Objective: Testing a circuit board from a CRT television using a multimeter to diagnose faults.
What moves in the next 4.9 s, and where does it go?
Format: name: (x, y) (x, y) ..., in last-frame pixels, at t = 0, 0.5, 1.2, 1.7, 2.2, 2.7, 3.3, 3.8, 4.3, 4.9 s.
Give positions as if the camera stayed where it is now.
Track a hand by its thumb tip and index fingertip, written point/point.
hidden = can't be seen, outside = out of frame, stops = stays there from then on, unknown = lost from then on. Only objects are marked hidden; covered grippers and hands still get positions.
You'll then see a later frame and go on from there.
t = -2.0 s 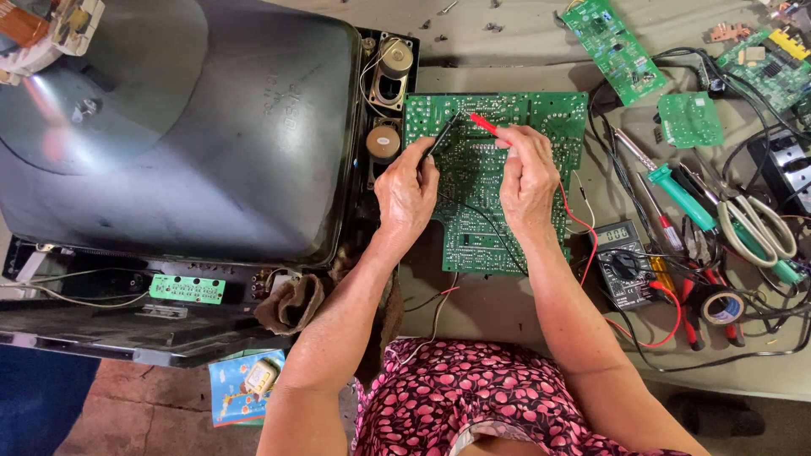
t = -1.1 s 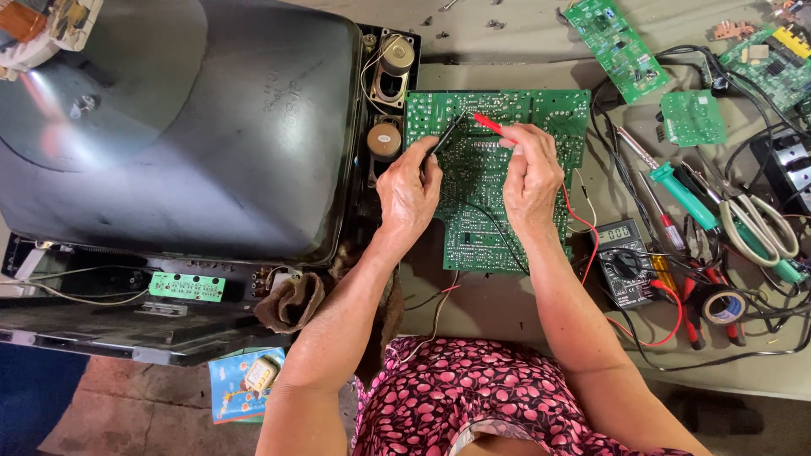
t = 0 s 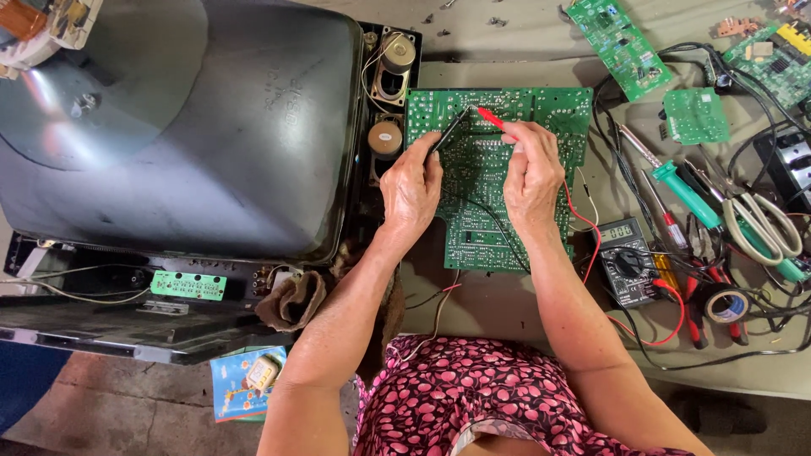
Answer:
right hand: (526, 142)/(504, 126) (526, 143)/(503, 128) (529, 144)/(507, 125) (528, 143)/(504, 127) (528, 143)/(503, 126) (511, 144)/(493, 122) stops

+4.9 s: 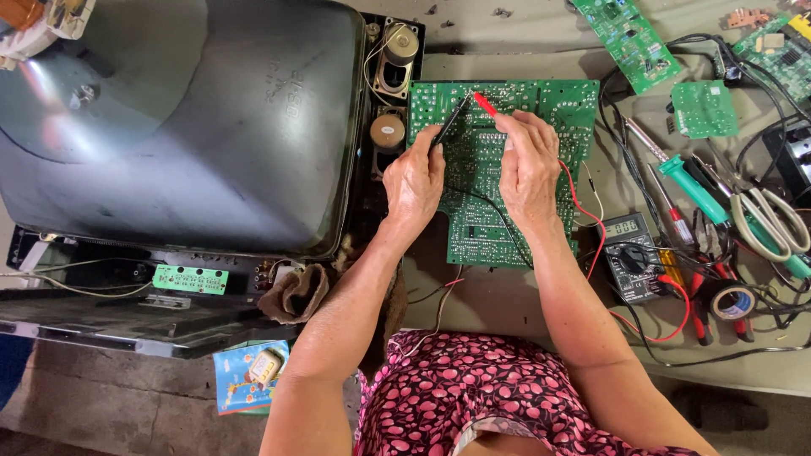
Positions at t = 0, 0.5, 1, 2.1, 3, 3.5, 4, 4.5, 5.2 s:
red multimeter probe: (489, 108) (511, 100) (561, 109) (557, 132) stops
black multimeter probe: (445, 125) (450, 128) (476, 138) (492, 109) (490, 129) stops
left hand: (435, 150)/(439, 130) (441, 152)/(445, 131) (458, 160)/(467, 141) (469, 135)/(487, 104) (467, 149)/(484, 130) (467, 147)/(485, 130) (469, 149)/(482, 131) stops
right hand: (516, 138)/(494, 116) (544, 135)/(523, 108) (590, 141)/(575, 116) (581, 163)/(565, 140) (576, 158)/(558, 138) stops

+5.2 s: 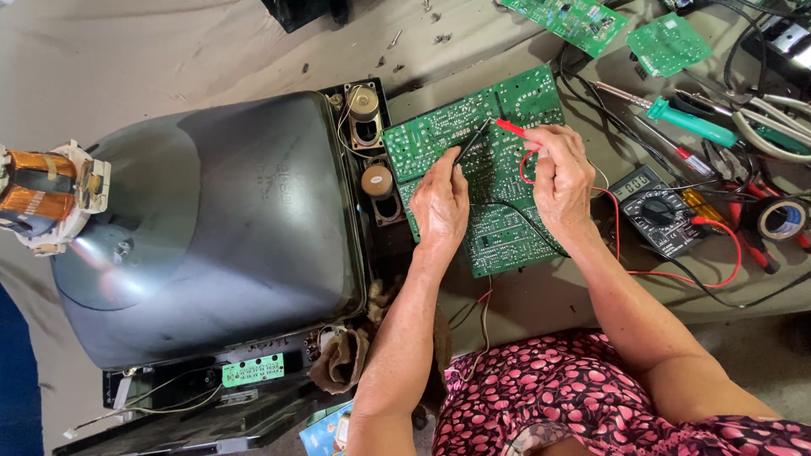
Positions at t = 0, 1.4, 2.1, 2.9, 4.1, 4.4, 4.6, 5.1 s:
red multimeter probe: (514, 129) (519, 134) (524, 137) (523, 141) (495, 138) stops
black multimeter probe: (465, 148) (467, 151) (467, 151) (468, 155) (450, 150) stops
left hand: (453, 169)/(459, 150) (455, 172)/(461, 154) (455, 173)/(462, 157) (453, 173)/(461, 160) (439, 172)/(444, 157) stops
right hand: (547, 146)/(524, 134) (552, 156)/(529, 140) (561, 156)/(536, 144) (561, 157)/(535, 146) (522, 163)/(503, 146) stops

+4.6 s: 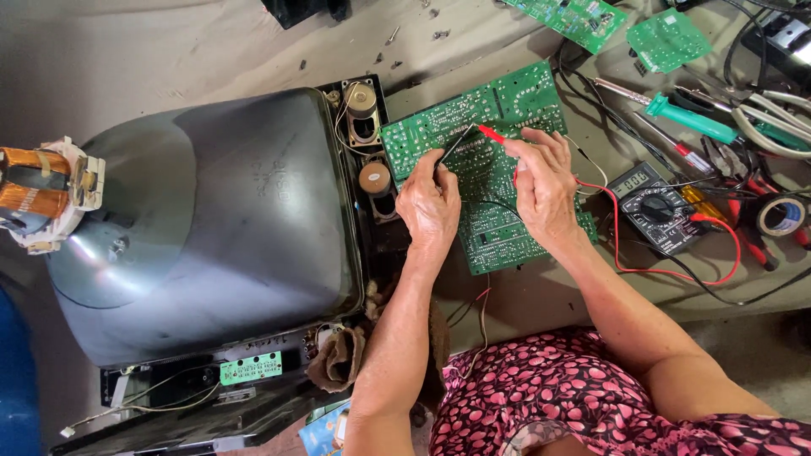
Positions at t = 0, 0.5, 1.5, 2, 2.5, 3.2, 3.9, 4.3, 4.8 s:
red multimeter probe: (495, 136) (496, 132) (486, 128) (489, 126) (512, 68) (507, 93) (506, 96) stops
left hand: (438, 170)/(443, 157) (435, 168)/(439, 153) (437, 165)/(438, 147) stops
right hand: (525, 160)/(504, 144) (525, 160)/(504, 143) (507, 164)/(493, 140) (514, 160)/(496, 135) (535, 76)/(525, 62) (537, 94)/(520, 83) (532, 97)/(519, 88) stops

